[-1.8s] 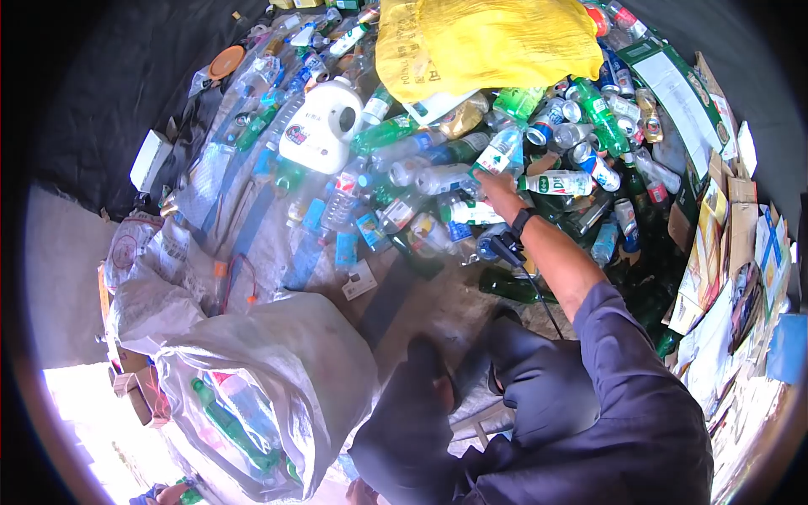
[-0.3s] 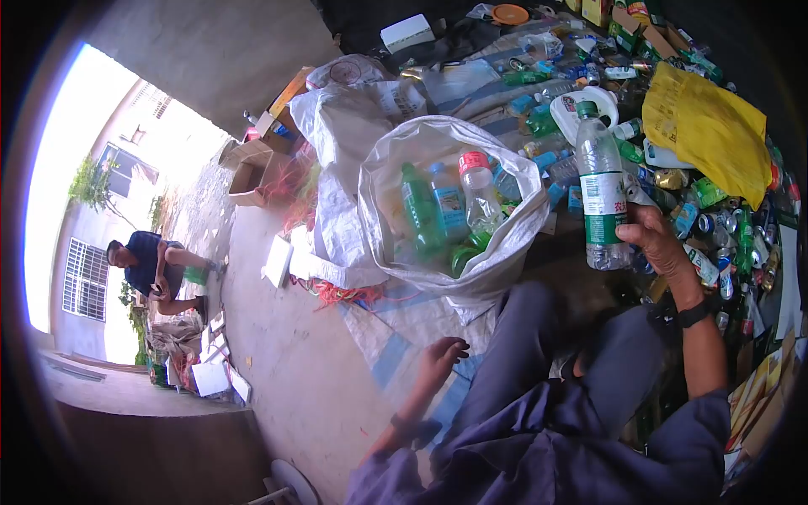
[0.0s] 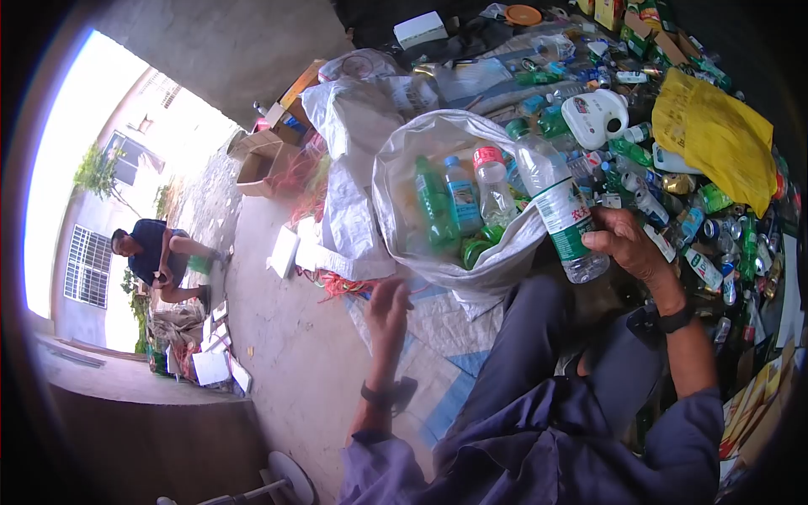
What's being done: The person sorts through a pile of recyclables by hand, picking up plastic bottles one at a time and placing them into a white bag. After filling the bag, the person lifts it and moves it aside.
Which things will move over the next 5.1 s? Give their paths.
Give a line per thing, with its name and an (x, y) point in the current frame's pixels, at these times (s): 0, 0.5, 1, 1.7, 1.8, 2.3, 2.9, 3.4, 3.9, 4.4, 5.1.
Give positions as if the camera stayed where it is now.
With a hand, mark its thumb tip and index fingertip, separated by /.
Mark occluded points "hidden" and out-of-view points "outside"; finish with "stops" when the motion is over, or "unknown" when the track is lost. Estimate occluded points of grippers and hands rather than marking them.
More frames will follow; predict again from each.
clear plastic bottle with green and white label: (558, 205) (500, 215) (421, 224) (401, 230) (399, 228) (393, 221) (394, 221) (394, 211) (398, 207) (410, 205) (409, 190)
left hand: (404, 285)/(406, 280) (397, 226)/(375, 203) (379, 234)/(367, 210) (377, 244)/(366, 218) (377, 242)/(366, 216) (376, 245)/(364, 217) (375, 240)/(362, 213) (416, 234)/(399, 213) (422, 240)/(408, 214) (418, 234)/(406, 197) (413, 203)/(413, 184)
right hand: (589, 235)/(575, 228) (528, 229)/(537, 242) (429, 222)/(435, 217) (407, 249)/(400, 209) (406, 247)/(398, 208) (403, 237)/(407, 222) (409, 249)/(416, 230) (455, 292)/(458, 263) (450, 289)/(452, 284) (456, 295)/(450, 290) (455, 297)/(455, 296)

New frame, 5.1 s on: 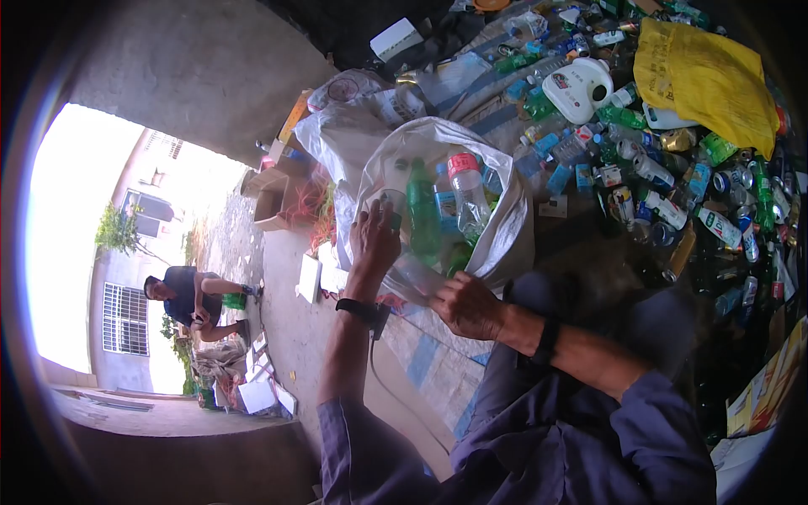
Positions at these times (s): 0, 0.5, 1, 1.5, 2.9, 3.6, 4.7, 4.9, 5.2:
left hand: (394, 223)/(391, 205) (391, 217)/(398, 201) (393, 224)/(398, 204) (389, 236)/(387, 204) (355, 236)/(348, 208) (384, 226)/(385, 204) (381, 224)/(377, 194) (377, 228)/(366, 198) (376, 234)/(355, 202)

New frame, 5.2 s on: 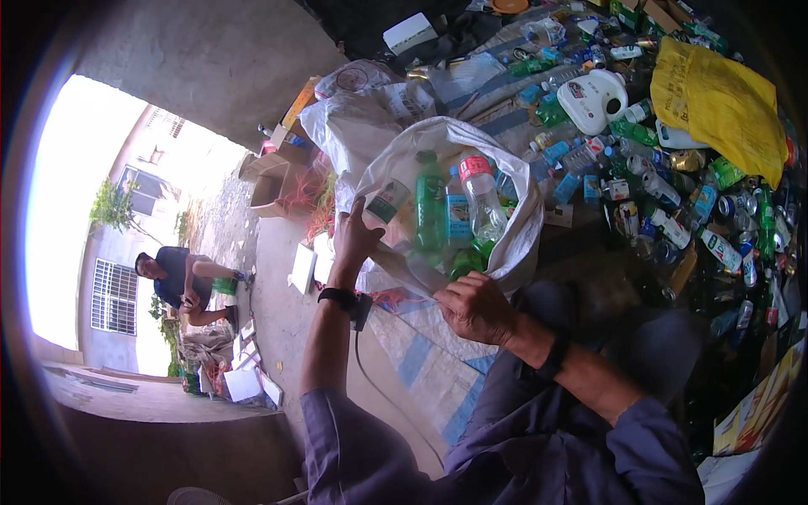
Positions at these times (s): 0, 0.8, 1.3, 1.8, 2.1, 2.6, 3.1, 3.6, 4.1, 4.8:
left hand: (380, 230)/(361, 195) (376, 221)/(362, 198) (373, 228)/(360, 202) (367, 240)/(355, 204) (362, 241)/(353, 207) (375, 224)/(368, 202) (400, 217)/(400, 199) (384, 227)/(358, 199) (375, 238)/(344, 218) (355, 232)/(342, 212)
right hand: (445, 301)/(449, 303) (443, 302)/(447, 300) (444, 301)/(449, 303) (443, 300)/(439, 294) (443, 300)/(435, 289) (442, 300)/(444, 298) (444, 300)/(451, 303) (440, 305)/(441, 296) (436, 308)/(440, 295) (543, 195)/(559, 171)

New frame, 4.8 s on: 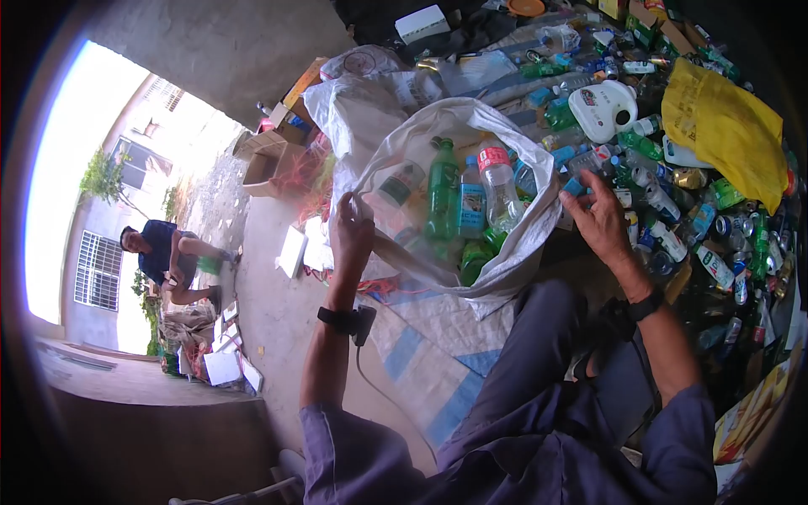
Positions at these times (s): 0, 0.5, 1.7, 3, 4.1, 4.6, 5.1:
left hand: (362, 214)/(350, 191) (419, 199)/(417, 180) (426, 210)/(430, 184) (436, 257)/(435, 231) (470, 279)/(479, 254) (622, 300)/(635, 291) (655, 311)/(662, 306)
right hand: (563, 193)/(579, 171) (544, 206)/(548, 208) (556, 204)/(551, 210) (554, 209)/(547, 214) (555, 215)/(549, 223) (610, 197)/(601, 216) (701, 277)/(695, 283)

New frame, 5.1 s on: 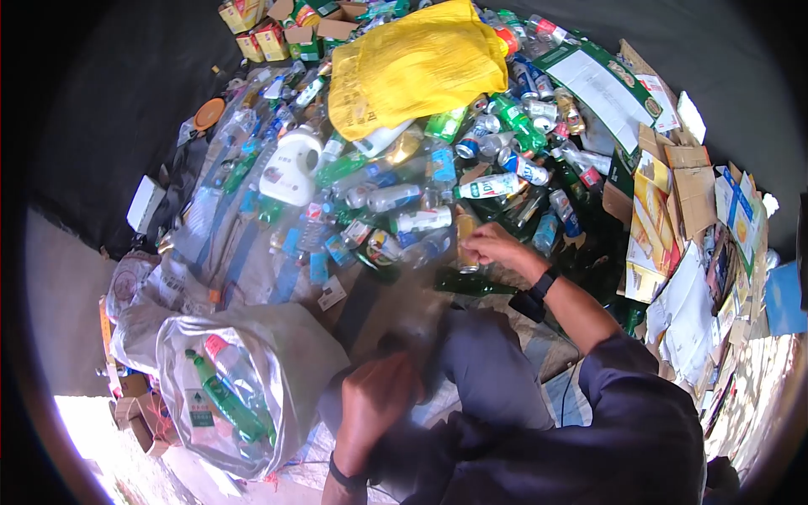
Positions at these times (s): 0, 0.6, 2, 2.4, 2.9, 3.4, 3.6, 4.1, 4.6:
green plastic bottle with yellow cap: (519, 124) (510, 117) (496, 197) (413, 239) (278, 397) (237, 456) (228, 452) (222, 438) (231, 437)
left hand: (403, 366)/(405, 356) (382, 334)/(388, 329) (398, 363)/(399, 352) (397, 368)/(387, 348) (264, 469)/(254, 462) (238, 468)/(226, 464) (240, 473)/(224, 469) (242, 473)/(226, 469) (239, 485)/(224, 479)
right hand: (462, 238)/(464, 245) (481, 128)/(495, 123) (499, 213)/(499, 213) (450, 259)/(439, 249) (317, 427)/(294, 375) (247, 474)/(244, 445) (243, 473)/(236, 444) (236, 456)/(217, 425) (249, 463)/(226, 446)

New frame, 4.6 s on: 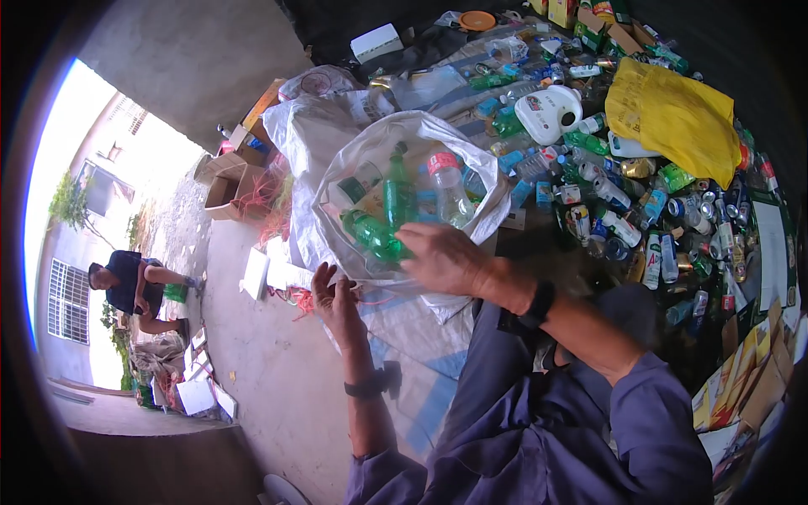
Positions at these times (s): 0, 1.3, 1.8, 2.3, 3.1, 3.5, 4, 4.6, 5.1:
dark green glass bottle: (609, 297) (609, 297) (609, 297) (609, 297) (609, 297) (609, 297) (609, 297) (604, 302) (608, 327)
left hand: (343, 274)/(328, 259) (579, 260)/(584, 249) (585, 261)/(589, 255) (586, 252)/(589, 247) (593, 249)/(593, 248) stops
right hand: (408, 258)/(400, 228) (592, 374)/(591, 374) (621, 320)/(620, 324) (626, 289)/(631, 298) (612, 357)/(614, 358) (614, 338)/(624, 330) (620, 324)/(628, 314) (614, 331)/(621, 322) (613, 353)/(620, 351)

